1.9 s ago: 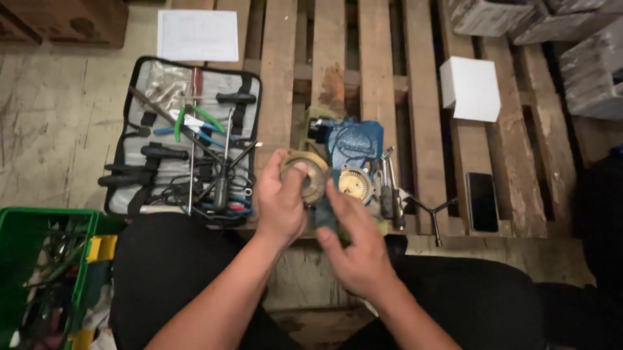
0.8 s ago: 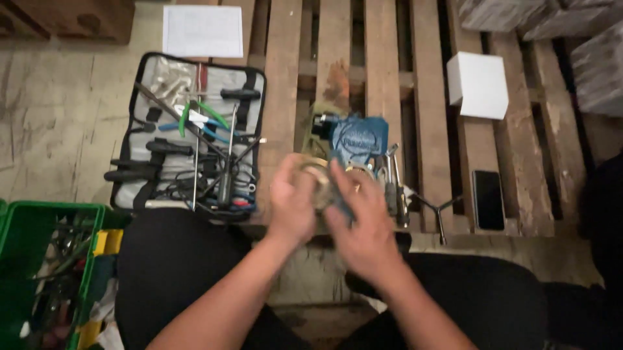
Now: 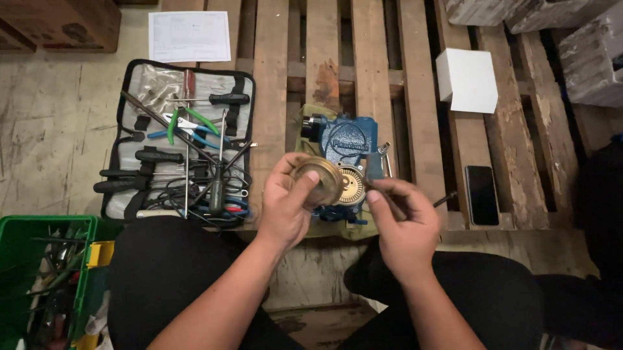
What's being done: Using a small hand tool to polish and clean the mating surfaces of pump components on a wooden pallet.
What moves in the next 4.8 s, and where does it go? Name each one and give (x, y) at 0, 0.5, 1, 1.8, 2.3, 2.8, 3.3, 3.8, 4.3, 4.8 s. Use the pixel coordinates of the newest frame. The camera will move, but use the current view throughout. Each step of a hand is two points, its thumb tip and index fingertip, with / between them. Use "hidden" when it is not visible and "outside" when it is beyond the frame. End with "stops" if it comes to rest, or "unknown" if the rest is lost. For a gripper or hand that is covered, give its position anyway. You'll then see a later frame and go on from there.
round brass pump cover: (318, 182) (327, 193) (330, 196) (329, 195) (330, 195) (331, 196) (331, 201) (322, 199) (321, 198) (317, 191)
folded dark sandpaper strip: (382, 196) (360, 184) (361, 178) (356, 177) (357, 182) (362, 185) (350, 194) (335, 193) (344, 198) (344, 195)
left hand: (315, 171)/(309, 159) (335, 188)/(316, 174) (341, 191)/(322, 175) (339, 190)/(329, 172) (341, 190)/(332, 172) (342, 193)/(333, 174) (345, 201)/(340, 180) (344, 207)/(343, 184) (334, 193)/(326, 175) (325, 183)/(318, 158)
right hand: (369, 194)/(376, 184) (359, 195)/(366, 182) (362, 192)/(375, 171) (347, 196)/(353, 190) (363, 197)/(360, 192) (362, 193)/(368, 190) (359, 195)/(349, 185) (341, 211)/(329, 187) (346, 212)/(340, 186) (342, 208)/(340, 180)

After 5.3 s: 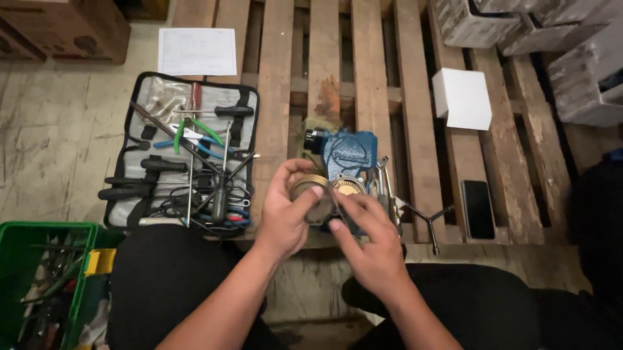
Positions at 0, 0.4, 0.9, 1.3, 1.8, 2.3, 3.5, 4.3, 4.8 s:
round brass pump cover: (312, 197) (306, 187) (328, 195) (334, 204) (344, 210) (337, 207) (340, 209) (343, 213) (337, 206)
folded dark sandpaper strip: (338, 208) (331, 216) (351, 187) (356, 192) (360, 190) (355, 198) (364, 190) (356, 196) (356, 205)
left hand: (318, 188)/(308, 168) (312, 178)/(303, 156) (332, 187)/(323, 168) (342, 197)/(335, 179) (351, 199)/(354, 194) (345, 192)/(346, 190) (354, 199)/(354, 196) (355, 208)/(353, 206) (345, 199)/(346, 193)
right hand: (335, 222)/(335, 192) (336, 227)/(330, 209) (366, 201)/(356, 173) (360, 198)/(364, 176) (366, 197)/(364, 192) (355, 204)/(352, 191) (363, 204)/(369, 195) (365, 201)/(363, 193) (366, 209)/(360, 201)

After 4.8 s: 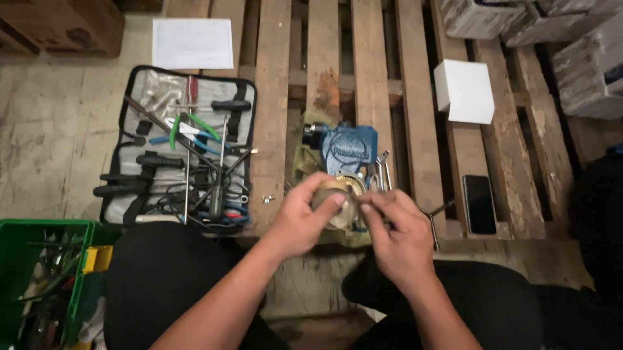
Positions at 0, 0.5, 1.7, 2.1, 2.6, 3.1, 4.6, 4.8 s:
round brass pump cover: (335, 203) (328, 198) (329, 190) (331, 195) (331, 198) (335, 201) (339, 210) (341, 212)
folded dark sandpaper strip: (354, 202) (350, 199) (368, 198) (365, 197) (358, 192) (359, 195) (359, 203) (373, 188)
left hand: (342, 196)/(343, 189) (335, 187)/(335, 183) (328, 179)/(325, 168) (341, 191)/(333, 178) (343, 193)/(334, 184) (347, 199)/(339, 187) (353, 217)/(351, 200) (355, 217)/(352, 200)
right hand: (364, 206)/(358, 198) (357, 204)/(355, 196) (374, 195)/(374, 182) (368, 200)/(367, 191) (355, 196)/(362, 191) (361, 195)/(361, 188) (367, 206)/(350, 198) (385, 185)/(377, 174)

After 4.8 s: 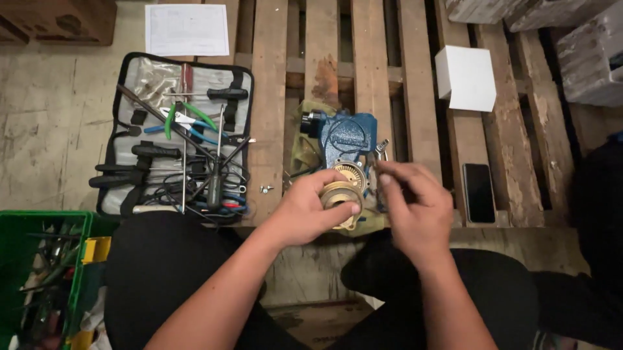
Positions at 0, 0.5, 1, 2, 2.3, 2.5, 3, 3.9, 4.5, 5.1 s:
folded dark sandpaper strip: (374, 177) (356, 189) (354, 186) (350, 184) (355, 185) (349, 182) (353, 179) (352, 190) (388, 164) (369, 176)
left hand: (355, 207)/(352, 190) (355, 214)/(353, 199) (353, 218)/(355, 200) (352, 225)/(353, 211) (353, 222)/(350, 207) (354, 216)/(350, 205) (349, 219)/(347, 207) (349, 225)/(346, 211) (352, 215)/(348, 200) (354, 225)/(349, 211)
right hand: (386, 174)/(378, 163) (370, 187)/(355, 174) (366, 187)/(356, 179) (355, 193)/(357, 206) (357, 195)/(361, 206) (354, 191)/(357, 207) (358, 191)/(360, 212) (352, 196)/(352, 207) (387, 172)/(378, 175) (364, 191)/(363, 189)

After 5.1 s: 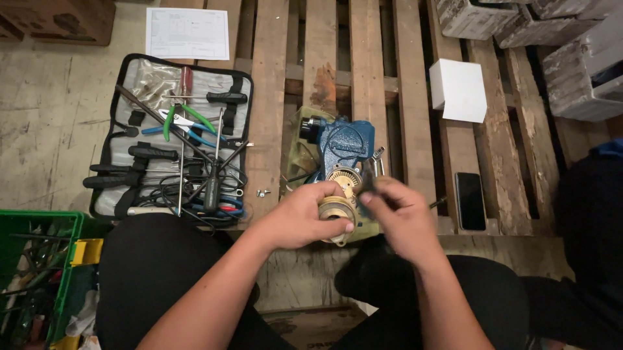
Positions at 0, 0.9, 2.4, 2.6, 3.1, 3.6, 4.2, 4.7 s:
round brass pump cover: (336, 215) (332, 214) (337, 219) (339, 213) (330, 197) (332, 193) (331, 194) (336, 210)
folded dark sandpaper strip: (367, 181) (349, 187) (346, 186) (358, 168) (375, 172) (369, 175) (378, 176) (354, 189)
left hand: (352, 229)/(347, 215) (347, 226)/(339, 214) (348, 237)/(341, 220) (354, 225)/(349, 210) (339, 200)/(338, 182) (341, 187)/(335, 177) (342, 198)/(335, 187) (349, 217)/(346, 204)
right hand: (362, 195)/(361, 193) (349, 199)/(350, 207) (345, 198)/(350, 209) (355, 185)/(362, 199) (384, 187)/(396, 159) (376, 194)/(380, 181) (375, 193)/(385, 186) (359, 197)/(362, 174)

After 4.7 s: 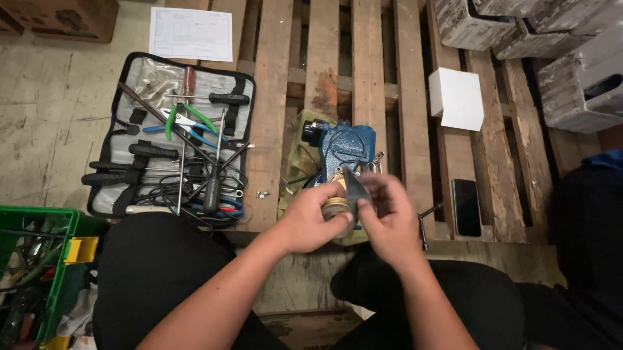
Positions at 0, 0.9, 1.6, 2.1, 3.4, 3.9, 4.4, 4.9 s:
round brass pump cover: (337, 212) (337, 217) (334, 216) (332, 205) (330, 204) (327, 191) (327, 196) (330, 203)
folded dark sandpaper strip: (355, 192) (335, 190) (337, 192) (375, 168) (345, 175) (354, 181) stops
left hand: (350, 219)/(347, 206) (349, 224)/(351, 208) (347, 226)/(344, 213) (342, 207)/(338, 199) (338, 195)/(336, 194) (328, 178)/(330, 178) (328, 185)/(330, 183) (337, 202)/(333, 194)
right hand: (361, 200)/(363, 177) (352, 199)/(350, 197) (351, 200)/(347, 195) (385, 181)/(376, 182) (355, 198)/(355, 189) (350, 203)/(354, 188) (349, 202)/(345, 207) (352, 201)/(349, 199)

